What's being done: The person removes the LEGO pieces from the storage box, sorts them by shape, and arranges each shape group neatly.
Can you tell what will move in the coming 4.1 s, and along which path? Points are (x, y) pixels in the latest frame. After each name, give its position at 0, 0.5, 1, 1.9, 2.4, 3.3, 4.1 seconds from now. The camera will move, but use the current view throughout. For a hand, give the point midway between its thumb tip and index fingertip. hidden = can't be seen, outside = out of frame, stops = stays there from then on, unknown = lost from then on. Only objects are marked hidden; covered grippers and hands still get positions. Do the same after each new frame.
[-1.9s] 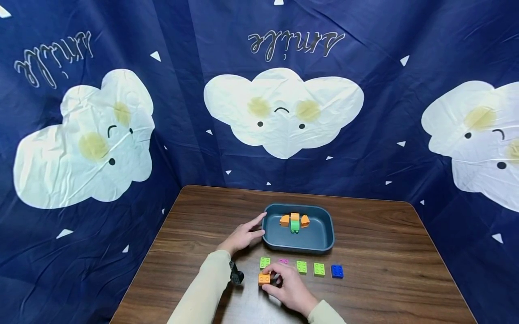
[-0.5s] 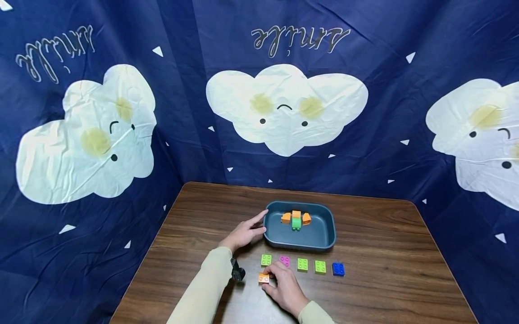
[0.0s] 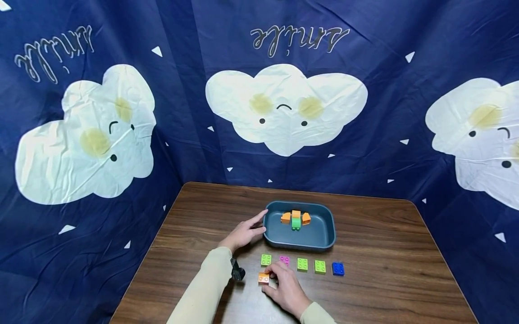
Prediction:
right hand: (256, 283) (271, 268) (297, 234) (302, 216) (301, 214) (299, 217) (300, 221)

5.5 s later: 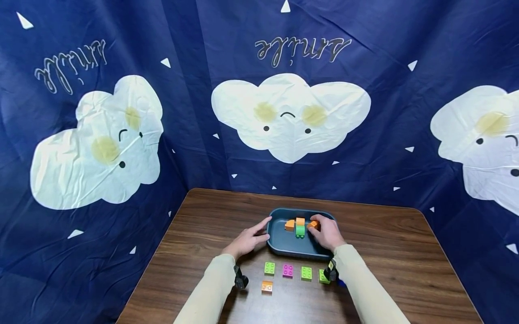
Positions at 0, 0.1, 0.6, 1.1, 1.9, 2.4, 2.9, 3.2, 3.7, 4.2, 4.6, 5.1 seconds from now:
orange sloped LEGO brick: (313, 224) (313, 224) (311, 222) (311, 225) (306, 229) (297, 238) (290, 256) (288, 265) (284, 282) (286, 288) stops
right hand: (303, 225) (303, 224) (302, 222) (300, 226) (296, 230) (289, 240) (281, 260) (278, 268) (276, 285) (279, 292) stops

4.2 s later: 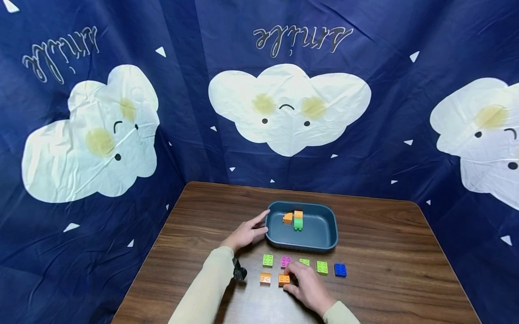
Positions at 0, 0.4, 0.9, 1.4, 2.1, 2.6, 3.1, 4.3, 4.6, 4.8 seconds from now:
right hand: (277, 285) (279, 285) (279, 286) (278, 283) (288, 244) (294, 224) (292, 221) (289, 227) stops

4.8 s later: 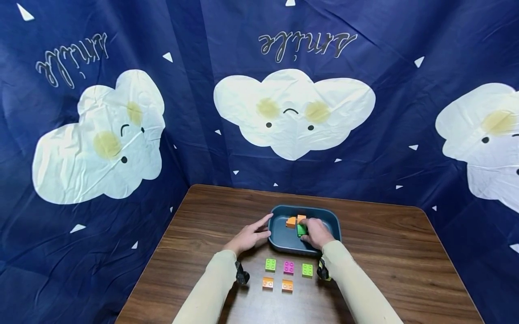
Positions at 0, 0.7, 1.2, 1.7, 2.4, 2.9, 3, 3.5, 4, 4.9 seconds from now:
green sloped LEGO brick: (301, 229) (302, 232) (304, 231) (303, 230) (303, 231) (305, 232) (305, 232) (303, 230) (304, 232) (310, 248)
right hand: (292, 234) (294, 236) (296, 234) (296, 229) (296, 232) (297, 236) (297, 235) (296, 233) (297, 235) (303, 251)

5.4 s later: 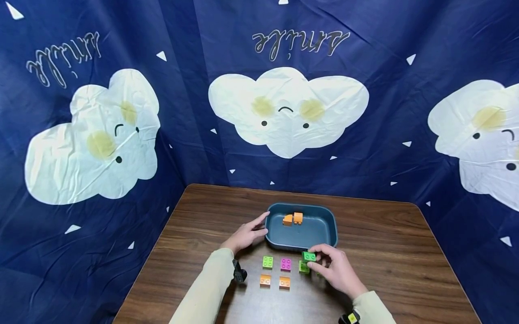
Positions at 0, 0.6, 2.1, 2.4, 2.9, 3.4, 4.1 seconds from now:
green sloped LEGO brick: (309, 257) (307, 275) (305, 285) stops
right hand: (301, 261) (300, 279) (296, 289) (297, 290) (298, 290) (301, 281) (302, 242)

